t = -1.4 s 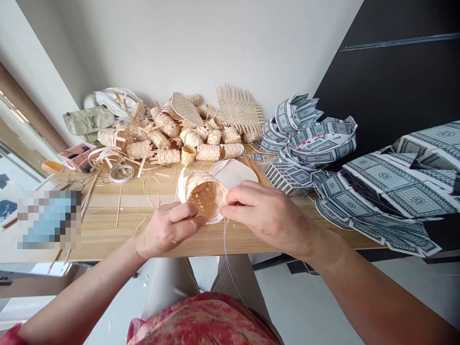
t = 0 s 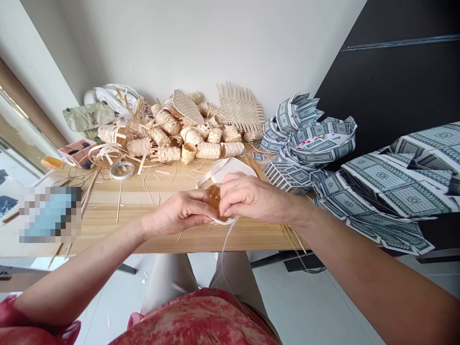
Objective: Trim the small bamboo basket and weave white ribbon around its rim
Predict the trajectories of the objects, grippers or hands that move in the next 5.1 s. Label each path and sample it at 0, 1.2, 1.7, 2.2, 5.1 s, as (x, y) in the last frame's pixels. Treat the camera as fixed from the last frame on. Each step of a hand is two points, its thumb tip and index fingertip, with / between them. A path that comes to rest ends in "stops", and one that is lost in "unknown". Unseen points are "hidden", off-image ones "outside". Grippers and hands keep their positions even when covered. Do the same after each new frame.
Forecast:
small woven bamboo basket: (217, 200) (204, 183) (203, 178) (207, 179) (189, 164)
flat white ribbon: (204, 180) (197, 217) (198, 216) (200, 217) (203, 215)
needle with white thread: (231, 223) (220, 205) (218, 205) (213, 194) hidden
left hand: (214, 221)/(221, 226) (202, 201)/(210, 199) (203, 193)/(210, 190) (208, 190)/(213, 188) (192, 180)/(199, 175)
right hand: (217, 208)/(224, 220) (214, 193)/(215, 198) (220, 198)/(215, 205) (217, 196)/(210, 199) unknown

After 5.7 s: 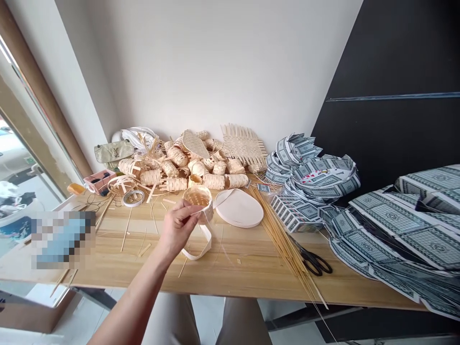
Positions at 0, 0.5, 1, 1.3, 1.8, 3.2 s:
small woven bamboo basket: (198, 202) (222, 223) (226, 221) (227, 219) (226, 220) (218, 216)
flat white ribbon: (202, 249) (199, 254) (206, 248) (206, 247) (207, 247) (188, 217)
needle with white thread: hidden (248, 242) (228, 226) (229, 224) (229, 224) (229, 240)
left hand: (201, 213)/(208, 211) (210, 218)/(205, 222) (219, 219)/(213, 223) (220, 219)/(214, 223) (221, 219)/(216, 224) (221, 233)/(225, 232)

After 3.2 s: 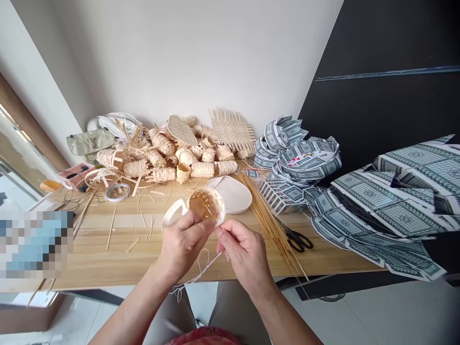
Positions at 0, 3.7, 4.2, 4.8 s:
small woven bamboo basket: (206, 207) (207, 212) (210, 223) (236, 255)
flat white ribbon: (173, 211) (182, 258) (178, 263) (202, 208)
needle with white thread: (218, 231) hidden hidden (253, 284)
left hand: (209, 225)/(213, 223) (202, 230)/(205, 231) (205, 241)/(208, 241) (240, 264)/(234, 260)

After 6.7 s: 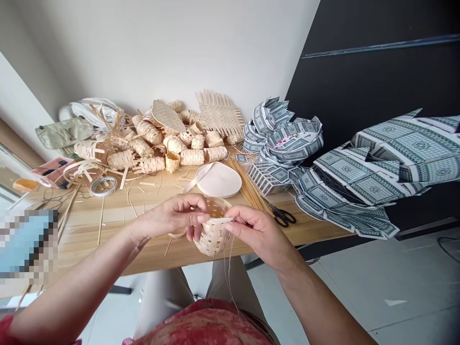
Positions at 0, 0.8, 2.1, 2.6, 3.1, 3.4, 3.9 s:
small woven bamboo basket: (213, 228) (213, 218) (210, 200) (210, 201) (214, 210) (216, 212) (214, 215)
flat white ribbon: (217, 220) (215, 222) (180, 191) (179, 191) (191, 187) stops
left hand: (215, 216)/(204, 221) (217, 223)/(207, 228) (201, 226)/(197, 233) (200, 226)/(196, 233) (208, 234)/(216, 238) (209, 232)/(215, 241) (206, 235)/(215, 243)
right hand: (223, 222)/(224, 229) (221, 223)/(222, 231) (238, 210)/(230, 222) (234, 212)/(229, 223) (225, 213)/(222, 228) (222, 209)/(222, 229) (213, 214)/(218, 233)

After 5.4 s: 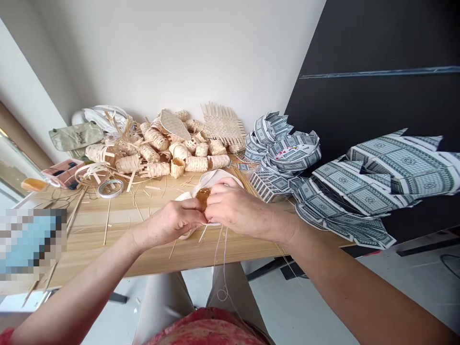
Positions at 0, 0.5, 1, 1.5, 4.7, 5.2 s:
small woven bamboo basket: (206, 201) (204, 199) (204, 190) (207, 190) (192, 185) (217, 204)
needle with white thread: (223, 234) (220, 221) (221, 223) (208, 207) hidden (228, 209)
left hand: (206, 223)/(212, 230) (198, 217)/(208, 212) (203, 203)/(209, 201) (208, 205)/(213, 204) (192, 194)/(191, 193) (204, 202)/(198, 203)
right hand: (206, 213)/(215, 222) (231, 218)/(227, 230) (236, 221)/(230, 219) (211, 218)/(209, 224) unknown

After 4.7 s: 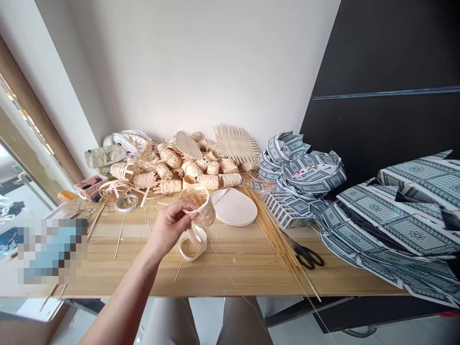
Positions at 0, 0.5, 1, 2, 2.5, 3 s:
small woven bamboo basket: (199, 205) (222, 226) (224, 225) (218, 215) (221, 220) (219, 216)
flat white ribbon: (194, 249) (195, 256) (197, 253) (223, 191) (200, 214) (200, 222)
needle with white thread: hidden (232, 233) (224, 229) (234, 242) stops
left hand: (198, 213)/(198, 213) (209, 223)/(204, 224) (214, 226)/(209, 228) (225, 236)/(229, 242) (223, 237)/(225, 240) (223, 244)/(227, 242)

